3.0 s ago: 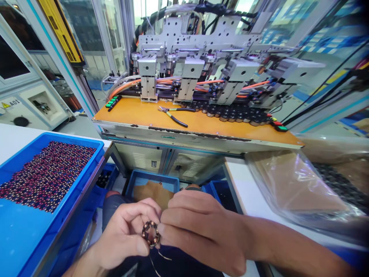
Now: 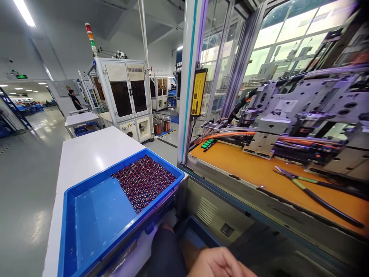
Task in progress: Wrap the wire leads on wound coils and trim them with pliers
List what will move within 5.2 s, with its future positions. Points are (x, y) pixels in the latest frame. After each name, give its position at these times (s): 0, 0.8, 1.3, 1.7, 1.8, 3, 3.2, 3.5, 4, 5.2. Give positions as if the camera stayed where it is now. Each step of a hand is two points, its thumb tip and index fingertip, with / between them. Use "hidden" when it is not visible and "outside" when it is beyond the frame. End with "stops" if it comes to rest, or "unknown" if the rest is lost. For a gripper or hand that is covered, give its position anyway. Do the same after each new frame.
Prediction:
small copper-wound coil: hidden outside outside outside outside outside outside outside outside (245, 258)
green and black cutting pliers: (311, 189) (311, 189) (311, 189) (311, 189) (311, 189) (311, 189) (311, 189) (311, 189) (311, 189) (335, 213)

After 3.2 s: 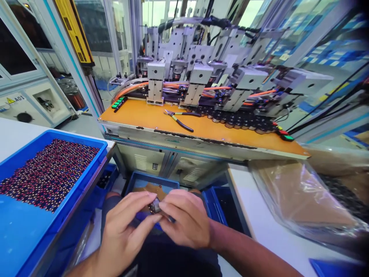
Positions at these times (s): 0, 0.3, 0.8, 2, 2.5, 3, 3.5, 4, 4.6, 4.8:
small copper-wound coil: (155, 206) (156, 210) (154, 209) (131, 198) (140, 198) (139, 200) (141, 200) (142, 206) stops
green and black cutting pliers: (180, 119) (180, 119) (180, 119) (185, 132) (178, 235) (172, 234) (170, 230) (180, 234) (177, 236) (177, 235)
left hand: (156, 215)/(157, 198) (154, 218)/(157, 203) (150, 218)/(160, 209) (128, 207)/(132, 202) (135, 207)/(142, 202) (135, 210)/(143, 206) (136, 211)/(144, 205) (136, 220)/(123, 213) (134, 221)/(127, 215) (134, 221)/(127, 214)
right hand: (160, 221)/(157, 209) (165, 217)/(160, 219) (197, 237)/(188, 232) (187, 142)/(184, 129) (181, 268)/(162, 222) (178, 267)/(155, 221) (177, 258)/(159, 243) (193, 270)/(167, 218) (183, 270)/(157, 236) (180, 273)/(157, 246)

